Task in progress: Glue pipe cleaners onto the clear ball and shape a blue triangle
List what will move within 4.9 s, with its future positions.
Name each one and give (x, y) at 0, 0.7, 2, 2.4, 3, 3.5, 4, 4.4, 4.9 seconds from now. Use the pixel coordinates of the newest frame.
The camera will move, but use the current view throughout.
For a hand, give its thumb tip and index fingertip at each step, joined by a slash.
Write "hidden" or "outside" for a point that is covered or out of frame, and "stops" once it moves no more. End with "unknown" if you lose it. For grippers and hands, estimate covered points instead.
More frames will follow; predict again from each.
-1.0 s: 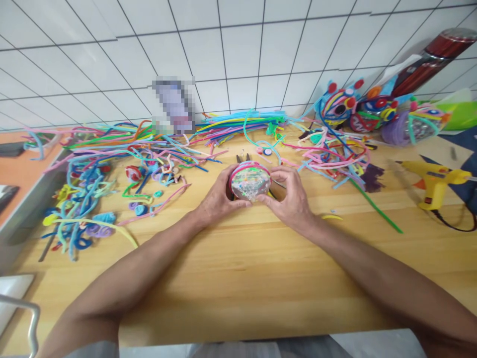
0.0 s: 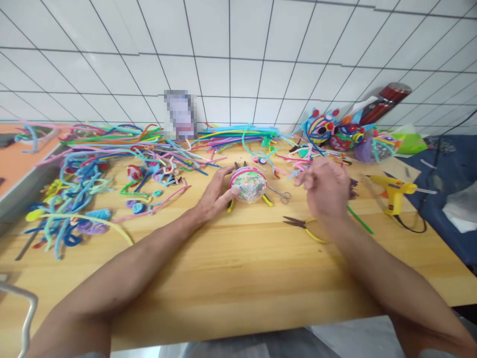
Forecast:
clear ball wrapped with pink and blue pipe cleaners: (247, 185) (247, 184) (247, 187) (247, 184) (247, 184) (247, 184) (247, 184) (250, 185) (249, 197)
small metal scissors: (280, 194) (280, 194) (287, 186) (287, 200) (271, 210) (272, 210) (274, 203) (274, 206) (268, 214)
left hand: (237, 190)/(236, 167) (245, 201)/(237, 165) (249, 200)/(238, 166) (271, 226)/(269, 217) (266, 223)/(259, 237) (265, 225)/(251, 234) (253, 204)/(247, 213) (251, 198)/(258, 169) (256, 222)/(249, 185)
right hand: (312, 156)/(310, 172) (279, 203)/(277, 195) (285, 192)/(283, 189) (284, 206)/(283, 206) (273, 210)/(274, 209) (269, 207)/(271, 213) (276, 197)/(279, 204) (273, 200)/(275, 204) (266, 204)/(269, 213)

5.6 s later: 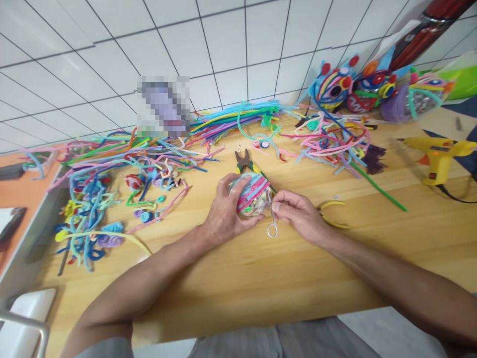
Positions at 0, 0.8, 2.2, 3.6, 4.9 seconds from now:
small metal scissors: (272, 216) (271, 213) (282, 200) (287, 177) (287, 177)
yellow hot glue gun: (441, 152) (441, 152) (441, 152) (372, 167) (300, 217)
right hand: (269, 204)/(275, 212) (269, 202)/(273, 210) (282, 188)/(287, 197) (339, 173)/(336, 172) (296, 223)/(282, 199)

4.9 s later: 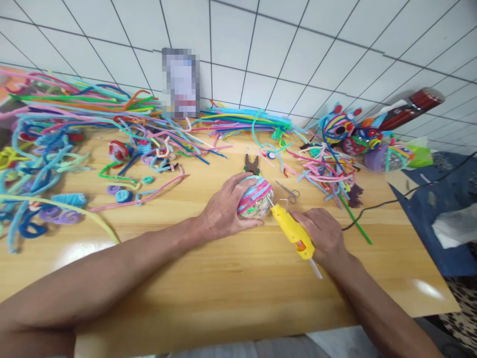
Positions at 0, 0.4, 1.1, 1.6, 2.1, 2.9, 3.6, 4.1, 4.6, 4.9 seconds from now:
right hand: (297, 237)/(286, 212) (296, 237)/(287, 215) (295, 237)/(287, 216) (295, 236)/(285, 215) (293, 231)/(285, 213) (295, 232)/(286, 216) (293, 232)/(288, 220) stops

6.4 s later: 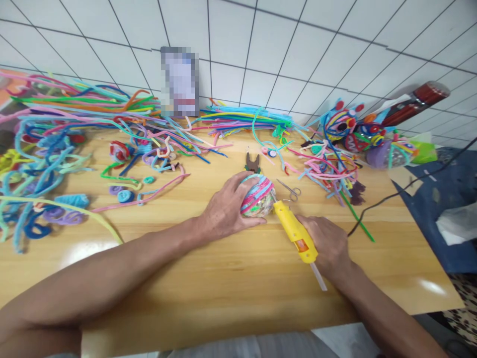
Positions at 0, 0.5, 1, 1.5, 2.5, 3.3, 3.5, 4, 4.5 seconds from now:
yellow hot glue gun: (296, 232) (295, 232) (297, 236) (319, 201) (301, 202) stops
right hand: (299, 230)/(289, 219) (301, 229)/(290, 221) (298, 232)/(289, 222) (313, 209)/(299, 214) (303, 206)/(295, 222) (304, 205)/(301, 222) stops

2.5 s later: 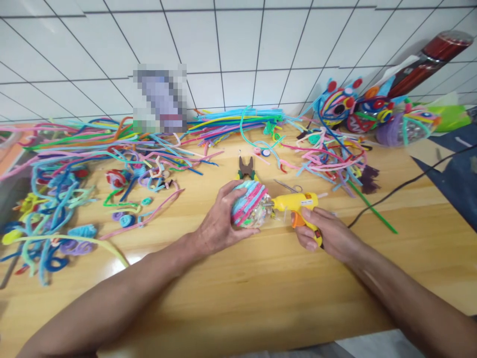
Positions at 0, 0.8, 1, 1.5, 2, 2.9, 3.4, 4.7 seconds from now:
right hand: (299, 208)/(296, 225) (299, 208)/(302, 225) (301, 205)/(304, 225) (298, 205)/(301, 225) (298, 207)/(305, 223) (298, 210)/(305, 225) (298, 209)/(305, 225) (294, 210)/(297, 225)

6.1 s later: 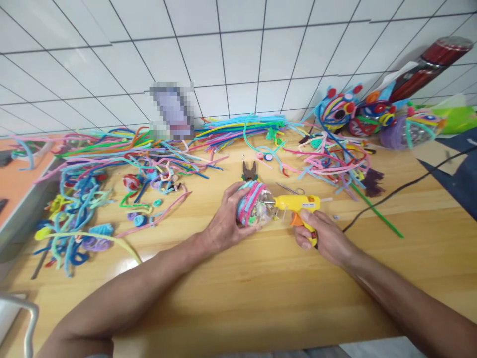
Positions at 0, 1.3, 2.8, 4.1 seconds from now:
right hand: (298, 209)/(309, 225) (299, 208)/(303, 228) (300, 212)/(310, 239) (300, 211)/(314, 236)

